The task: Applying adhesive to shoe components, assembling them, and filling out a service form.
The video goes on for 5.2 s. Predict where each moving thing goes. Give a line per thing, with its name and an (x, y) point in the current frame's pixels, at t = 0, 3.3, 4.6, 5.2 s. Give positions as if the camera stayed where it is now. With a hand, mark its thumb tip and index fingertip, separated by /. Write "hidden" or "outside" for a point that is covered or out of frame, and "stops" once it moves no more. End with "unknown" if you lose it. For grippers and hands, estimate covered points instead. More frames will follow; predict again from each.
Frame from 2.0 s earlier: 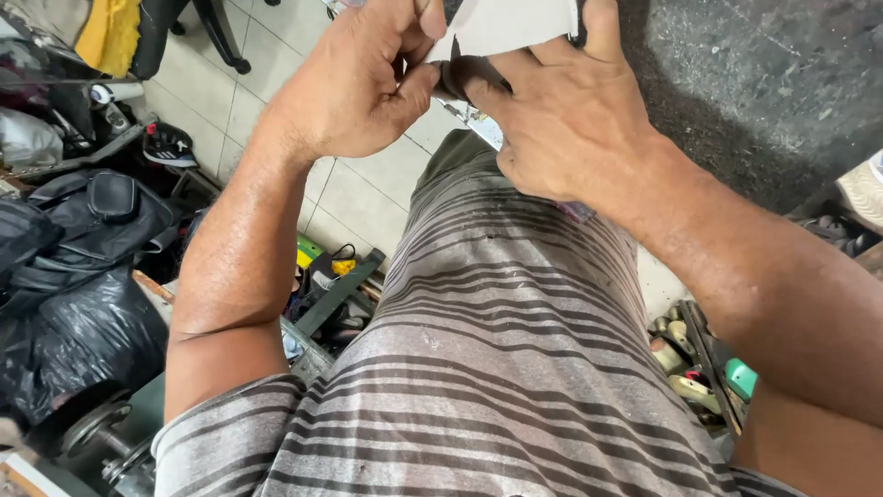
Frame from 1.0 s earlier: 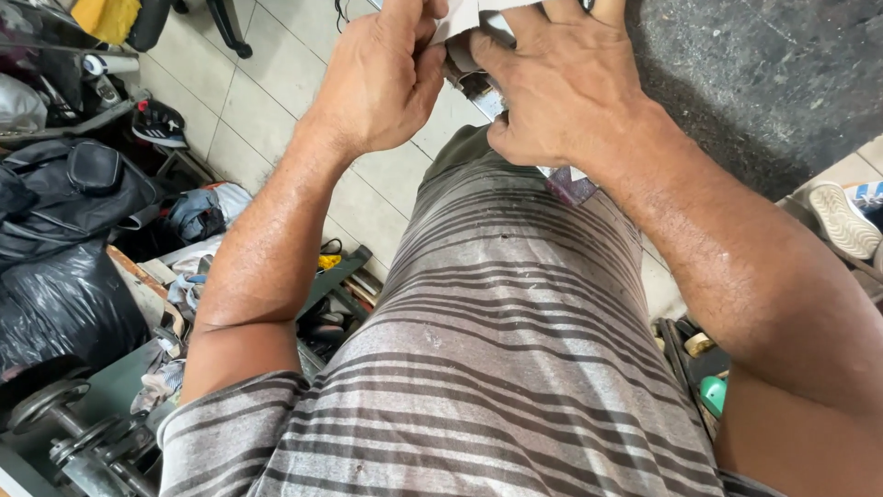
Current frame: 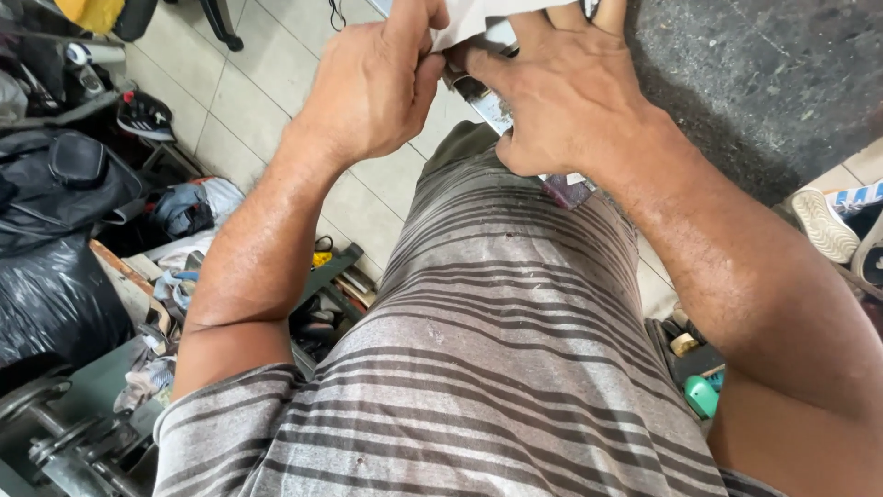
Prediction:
brown leather shoe piece with white lining and buckle strap: (483, 17) outside outside (498, 9)
left hand: (424, 68)/(430, 29) outside outside outside
right hand: (507, 144)/(471, 61) (511, 143)/(492, 47) (535, 136)/(538, 100) (526, 19)/outside

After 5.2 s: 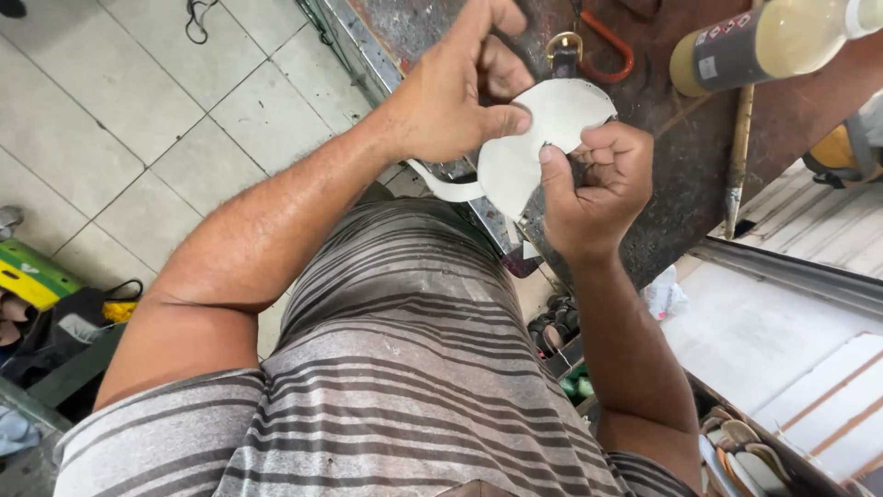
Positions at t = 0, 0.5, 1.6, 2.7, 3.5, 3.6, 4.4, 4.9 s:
brown leather shoe piece with white lining and buckle strap: (538, 138) (519, 108) (536, 145) (541, 176) (533, 158) (534, 161) (553, 159) (551, 160)
left hand: (527, 124)/(519, 41) (535, 66)/outside (568, 161)/(563, 67) (532, 99)/(556, 95) (537, 75)/(573, 70) (547, 73)/(576, 72) (557, 85)/(591, 72) (586, 97)/(588, 76)
right hand: (550, 148)/(588, 140) (523, 119)/(570, 109) (568, 119)/(582, 107) (586, 112)/(592, 108) (575, 108)/(598, 78) (573, 106)/(602, 88) (595, 94)/(600, 79) (592, 107)/(615, 93)

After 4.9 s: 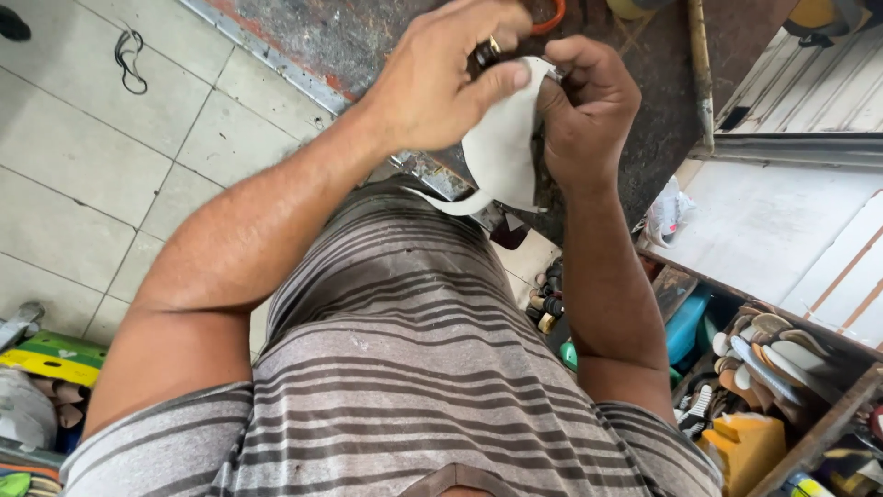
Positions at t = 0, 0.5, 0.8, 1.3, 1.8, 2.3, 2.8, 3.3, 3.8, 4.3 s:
brown leather shoe piece with white lining and buckle strap: (508, 138) (500, 138) (493, 139) (491, 97) (514, 100) (502, 88) (488, 85) (483, 91) (490, 85) (489, 85)
left hand: (522, 70)/(519, 46) (512, 70)/(490, 63) (536, 79)/(516, 49) unknown
right hand: (535, 70)/(554, 49) (539, 81)/(555, 61) (542, 64)/(564, 55) (558, 84)/(573, 80) (574, 95)/(585, 103) (455, 184)/(457, 127) (441, 199)/(442, 119) (463, 182)/(450, 163) (492, 210)/(451, 180) (488, 210)/(458, 193)

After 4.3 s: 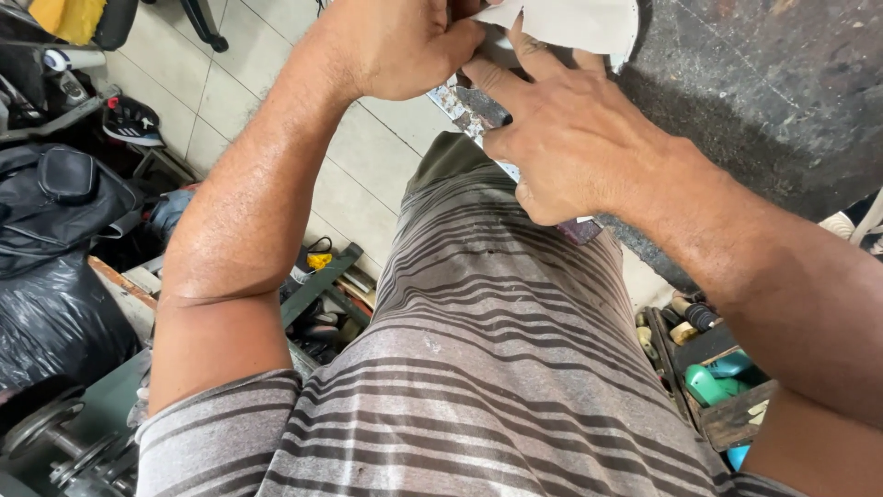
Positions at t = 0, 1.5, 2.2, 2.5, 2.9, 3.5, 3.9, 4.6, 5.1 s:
brown leather shoe piece with white lining and buckle strap: (559, 23) (536, 37) (533, 3) (476, 68) (439, 75) (435, 137) (447, 25) (436, 84) (443, 76)
left hand: (463, 29)/(435, 35) (428, 59)/(433, 51) (413, 58)/(440, 38) (435, 45)/(399, 35) (419, 66)/(419, 36) (410, 113)/(427, 65) (320, 59)/(374, 7) (413, 119)/(393, 91) (413, 49)/(396, 92)
right hand: (531, 189)/(503, 163) (538, 181)/(503, 134) (524, 113)/(492, 72) (519, 69)/(505, 14) (485, 116)/(495, 50) (497, 177)/(469, 113) (447, 58)/(443, 21) outside/(497, 40) (469, 68)/outside

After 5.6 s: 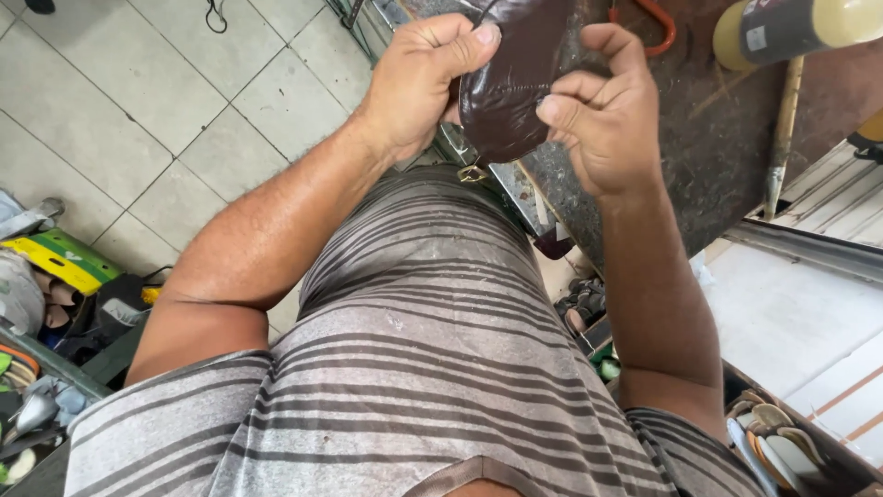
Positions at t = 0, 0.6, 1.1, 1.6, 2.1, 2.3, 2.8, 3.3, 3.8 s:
brown leather shoe piece with white lining and buckle strap: (510, 76) (505, 79) (497, 88) (494, 86) (494, 91) (492, 81) (496, 85) (493, 96) (505, 108)
left hand: (498, 32)/(477, 72) (497, 47)/(483, 53) (497, 75)/(476, 57) (487, 59)/(473, 42) (496, 69)/(477, 55) (490, 64)/(470, 55) (494, 59)/(481, 36) (496, 85)/(488, 61) (512, 79)/(495, 66)
right hand: (540, 104)/(586, 40) (540, 110)/(581, 66) (533, 130)/(581, 58) (536, 121)/(586, 83) (531, 125)/(544, 113) (534, 112)/(542, 125) (529, 128)/(541, 149) (513, 145)/(558, 174) (526, 171)/(556, 197)

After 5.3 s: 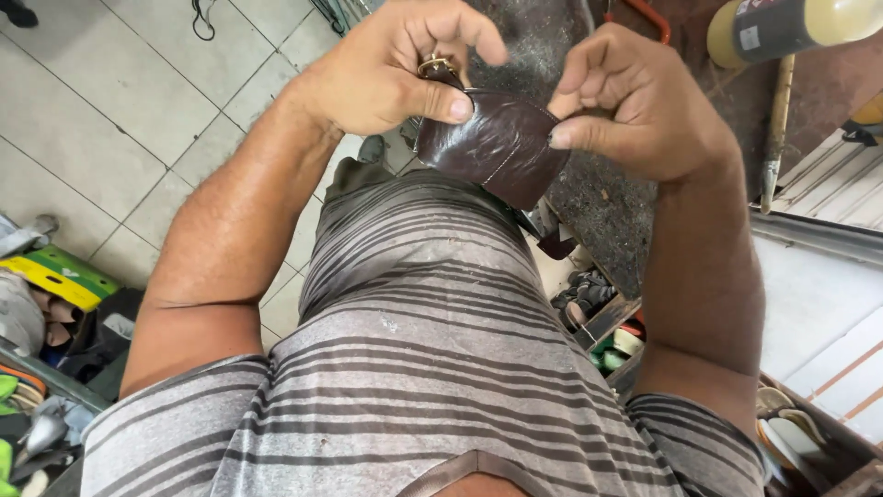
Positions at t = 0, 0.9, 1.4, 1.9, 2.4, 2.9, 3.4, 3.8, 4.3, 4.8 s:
brown leather shoe piece with white lining and buckle strap: (494, 145) (583, 12) (576, 11) (576, 11) (576, 11) (576, 11) (576, 11) (576, 11) hidden hidden
left hand: (474, 114)/(495, 59) (535, 15)/outside (450, 21)/(428, 0) (359, 154)/(352, 136) (376, 169)/(369, 150) (306, 219)/(307, 101) (142, 185)/(143, 133) outside outside outside
right hand: (546, 135)/(560, 89) (607, 98)/(683, 74) (688, 102)/(696, 74) outside outside outside (201, 33)/outside outside outside outside

